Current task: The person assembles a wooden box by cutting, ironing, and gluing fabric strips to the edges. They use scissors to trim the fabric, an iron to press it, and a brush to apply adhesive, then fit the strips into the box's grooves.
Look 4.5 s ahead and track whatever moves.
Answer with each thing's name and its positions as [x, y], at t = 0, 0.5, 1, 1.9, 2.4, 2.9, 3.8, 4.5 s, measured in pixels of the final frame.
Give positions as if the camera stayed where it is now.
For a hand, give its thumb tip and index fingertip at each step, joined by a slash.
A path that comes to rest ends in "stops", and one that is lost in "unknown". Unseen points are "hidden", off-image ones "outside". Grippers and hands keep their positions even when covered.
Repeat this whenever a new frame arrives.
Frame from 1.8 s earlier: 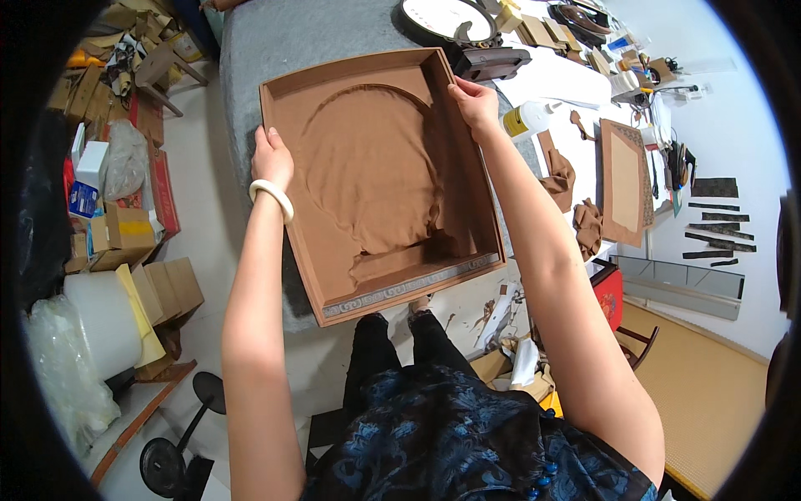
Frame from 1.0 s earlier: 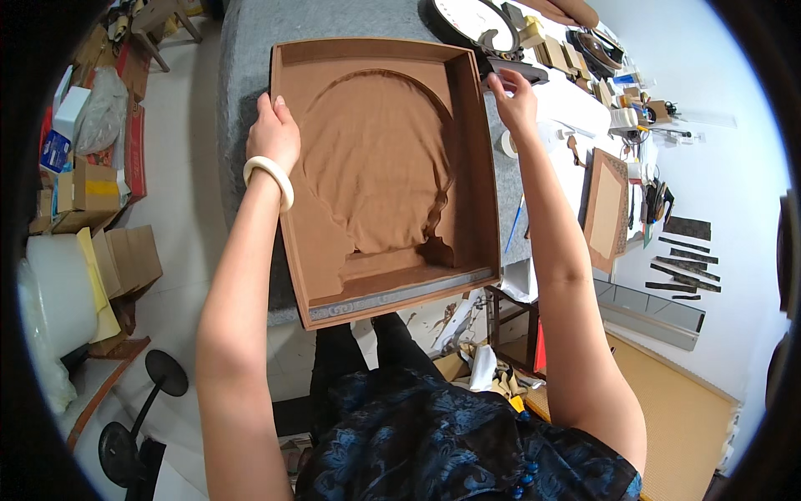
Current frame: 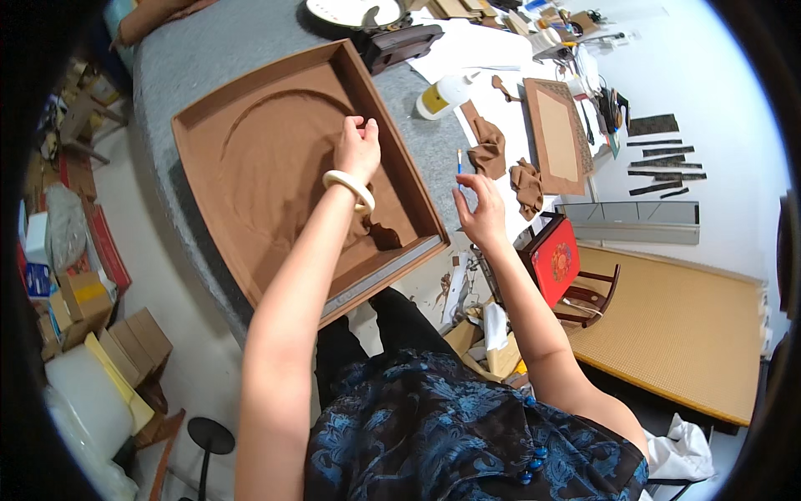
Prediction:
small blue brush: [459, 169] [459, 169] [459, 169] [454, 159] [378, 78] [374, 81] [416, 92] [440, 154]
left hand: [368, 119]/[357, 120] [365, 118]/[344, 111] [366, 112]/[340, 102] [373, 114]/[349, 101] [384, 111]/[355, 101] [385, 106]/[357, 101] [382, 113]/[354, 104] [348, 64]/[345, 68]
right hand: [458, 189]/[462, 178] [486, 206]/[488, 194] [485, 196]/[487, 186] [449, 166]/[452, 168] [389, 86]/[392, 87] [380, 85]/[384, 88] [434, 96]/[433, 98] [448, 170]/[450, 170]

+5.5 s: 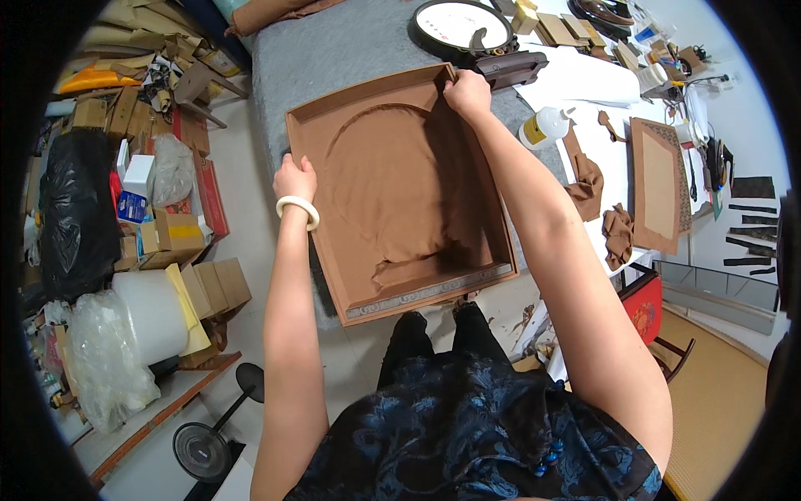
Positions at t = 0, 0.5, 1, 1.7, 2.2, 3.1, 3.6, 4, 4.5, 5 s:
long fabric-covered board strip: [573, 148] [573, 148] [573, 148] [573, 148] [573, 148] [563, 137] [653, 89] [699, 172] [692, 249] [636, 300]
left hand: [306, 157]/[294, 158] [294, 127]/[289, 128] [293, 127]/[294, 129] [331, 234]/[323, 226] [405, 236]/[386, 205] [560, 149]/[539, 143] [635, 89]/[633, 84] [693, 143]/[686, 131] [667, 250]/[651, 209] [617, 281]/[578, 257]
right hand: [448, 82]/[457, 80] [451, 76]/[458, 76] [448, 79]/[455, 78] [556, 243]/[553, 244] [586, 285]/[586, 284] [634, 269]/[632, 265] [692, 205]/[689, 205] [674, 152]/[669, 154] [605, 149]/[597, 166] [530, 98]/[508, 107]

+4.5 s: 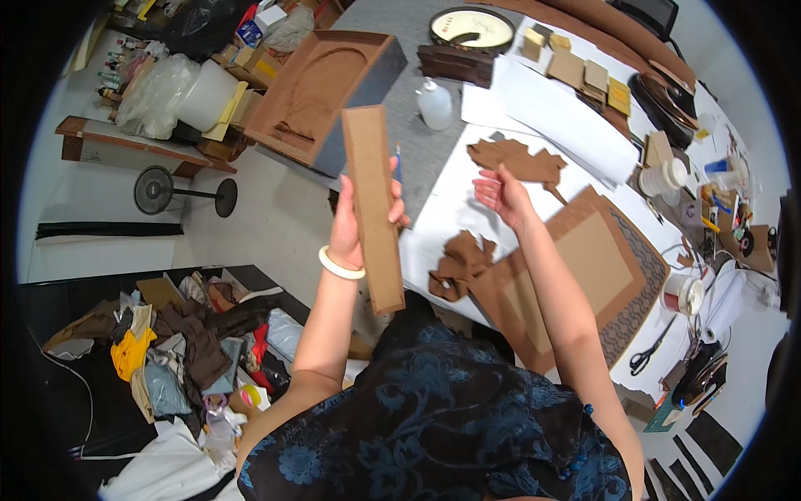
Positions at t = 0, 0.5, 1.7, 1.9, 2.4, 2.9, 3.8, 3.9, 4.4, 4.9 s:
long fabric-covered board strip: [373, 207] [262, 150] [257, 200] [262, 197] [271, 207] [284, 212] [292, 212] [289, 213] [282, 222] [283, 228]
plastic glue bottle with yellow label: [434, 105] [442, 99] [351, 166] [316, 187] [217, 250] [207, 264] [251, 228] [252, 223] [257, 203] [250, 183]
left hand: [341, 174]/[395, 162] [286, 152]/[285, 124] [245, 136]/[265, 134] [263, 144]/[289, 128] [269, 139]/[298, 133] [274, 138]/[311, 128] [275, 138]/[320, 125] [274, 138]/[319, 126] [274, 142]/[320, 133] [288, 142]/[317, 135]
right hand: [502, 166]/[481, 175] [466, 92]/[446, 93] [430, 146]/[441, 110] [393, 173]/[438, 113] [292, 261]/[352, 125] [260, 258]/[324, 139] [340, 218]/[374, 131] [338, 210]/[375, 128] [327, 168]/[371, 98] [298, 144]/[365, 64]

